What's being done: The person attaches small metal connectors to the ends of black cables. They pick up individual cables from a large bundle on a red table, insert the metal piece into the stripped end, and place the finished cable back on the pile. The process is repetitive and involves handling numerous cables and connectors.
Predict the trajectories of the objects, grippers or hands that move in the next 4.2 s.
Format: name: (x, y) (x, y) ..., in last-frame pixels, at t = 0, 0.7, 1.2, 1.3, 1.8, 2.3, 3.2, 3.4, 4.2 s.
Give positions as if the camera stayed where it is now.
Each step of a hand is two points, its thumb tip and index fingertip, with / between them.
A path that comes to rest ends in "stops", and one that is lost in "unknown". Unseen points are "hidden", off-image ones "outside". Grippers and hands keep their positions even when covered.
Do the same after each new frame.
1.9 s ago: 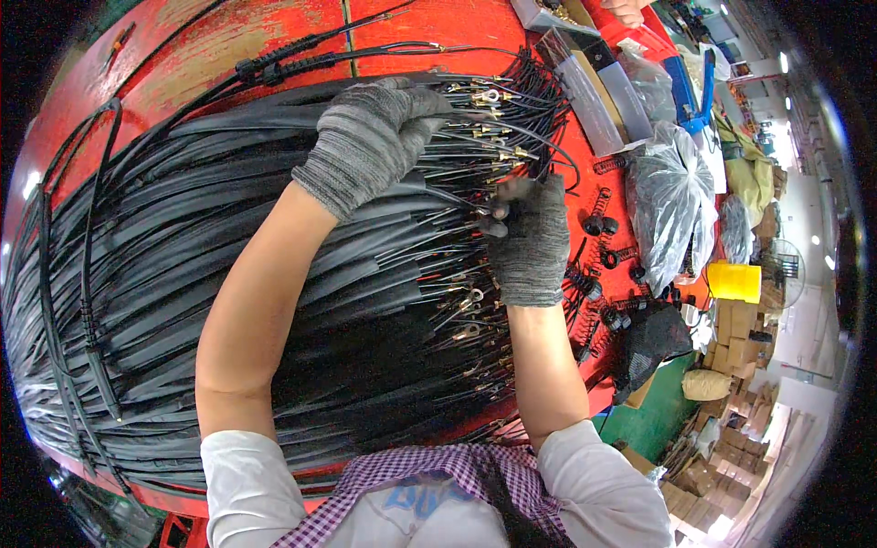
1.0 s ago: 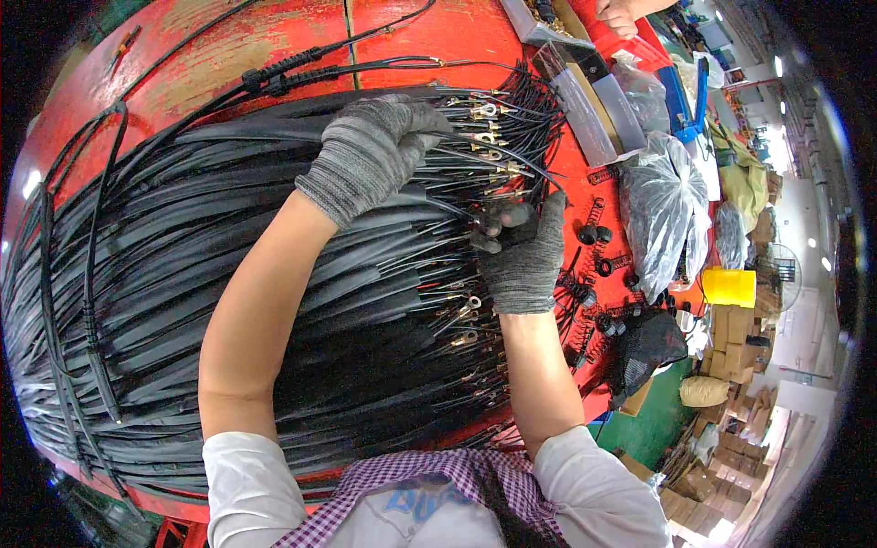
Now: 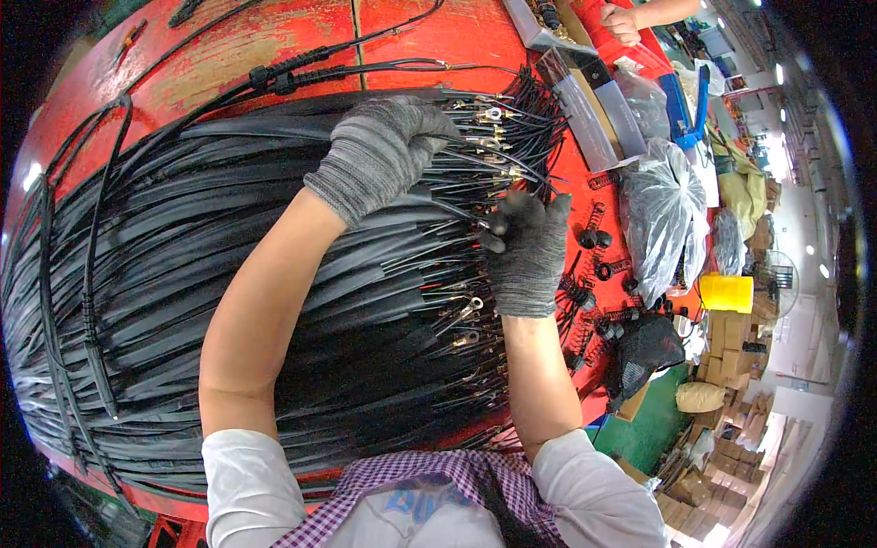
right hand: (572, 198)/(512, 197) (565, 193)/(509, 191) (563, 190)/(503, 184) (565, 194)/(502, 184) (574, 196)/(516, 203) (574, 191)/(506, 181) (576, 193)/(508, 196) (572, 193)/(503, 181) (566, 193)/(494, 184)

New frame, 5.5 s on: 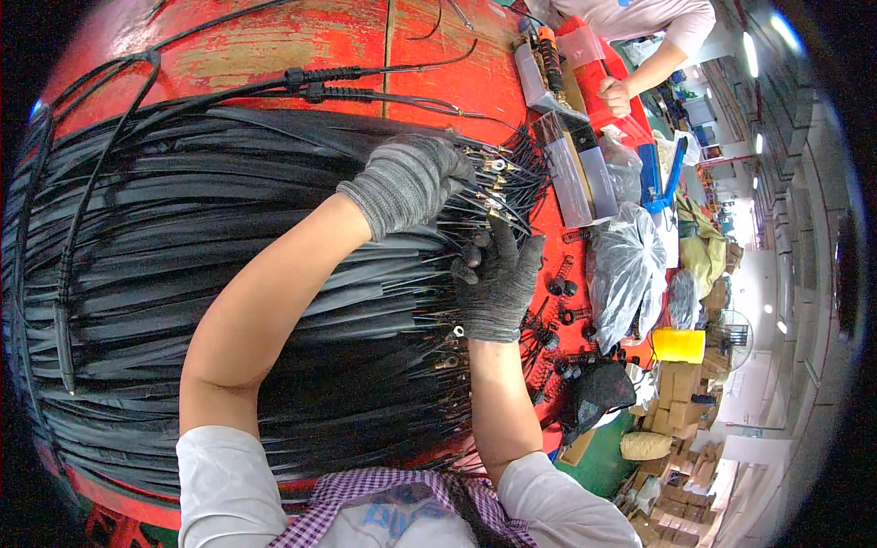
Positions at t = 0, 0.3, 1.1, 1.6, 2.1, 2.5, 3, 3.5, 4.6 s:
black sleeved cable with brass terminal: (469, 185) (469, 185) (469, 186) (470, 185) (467, 186) (436, 191) (438, 144) (437, 94) outside
left hand: (453, 188)/(461, 179) (455, 189)/(463, 179) (450, 189)/(459, 181) (450, 189)/(459, 181) (448, 188)/(456, 180) (438, 212)/(446, 190) (443, 169)/(441, 151) (445, 117)/(456, 102) outside
right hand: (546, 237)/(492, 221) (544, 239)/(491, 222) (543, 240)/(491, 222) (546, 240)/(497, 218) (540, 239)/(493, 220) (552, 245)/(537, 235) (582, 240)/(574, 234) (566, 239)/(572, 221) (492, 203)/(503, 182)

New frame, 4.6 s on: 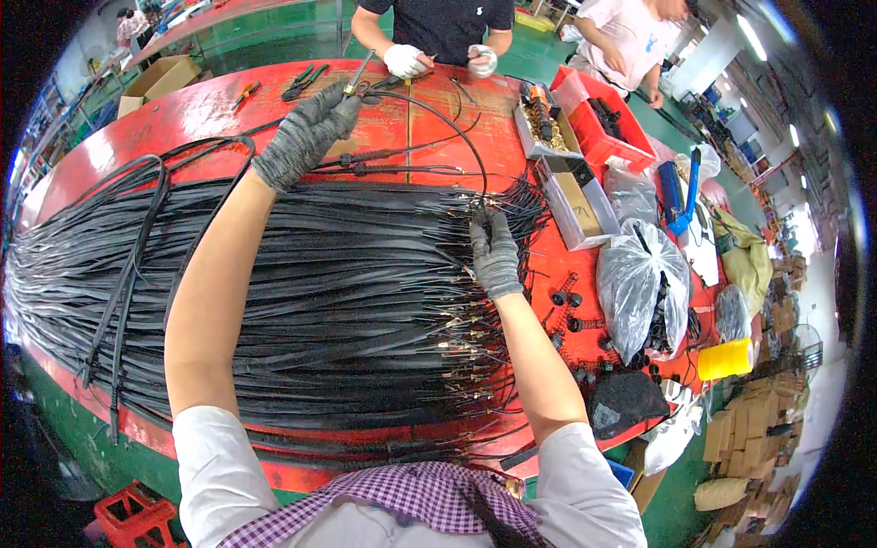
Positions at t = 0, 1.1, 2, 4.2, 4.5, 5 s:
black sleeved cable with brass terminal: (336, 104) (386, 134) (428, 212) (413, 209) (418, 211) (421, 218)
black spiral strain-relief connector: hidden (567, 262) (512, 265) hidden hidden hidden
left hand: (353, 113)/(362, 102) (382, 155)/(404, 143) (444, 230)/(447, 214) (415, 214)/(411, 209) (414, 216)/(418, 209) (415, 224)/(419, 218)
right hand: (473, 227)/(482, 213) (580, 250)/(545, 245) (513, 256)/(503, 259) (482, 224)/(471, 201) (478, 230)/(470, 208) (471, 250)/(468, 230)

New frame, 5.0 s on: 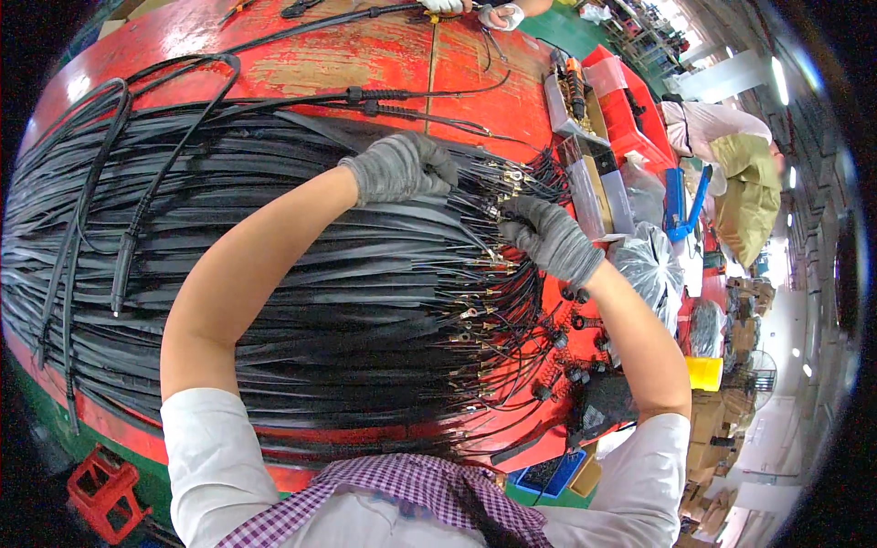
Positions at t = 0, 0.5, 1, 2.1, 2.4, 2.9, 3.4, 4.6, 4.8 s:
black sleeved cable with brass terminal: (449, 184) (458, 203) (451, 190) (435, 185) (443, 188) (425, 184) stops
black spiral strain-relief connector: hidden (523, 248) (534, 251) (459, 200) (465, 201) (446, 193) stops
left hand: (442, 191)/(447, 183) (440, 194)/(454, 195) (435, 187)/(453, 188) (433, 190)/(432, 176) (435, 195)/(435, 182) (419, 189)/(430, 179) (423, 188)/(427, 182) (415, 199)/(425, 188) (416, 196)/(423, 185)
right hand: (507, 235)/(504, 209) (509, 213)/(502, 233) (513, 220)/(490, 234) (468, 226)/(476, 211) (472, 233)/(470, 228) (455, 211)/(454, 213) (452, 212)/(460, 195) (446, 205)/(452, 221) (449, 195)/(446, 223)

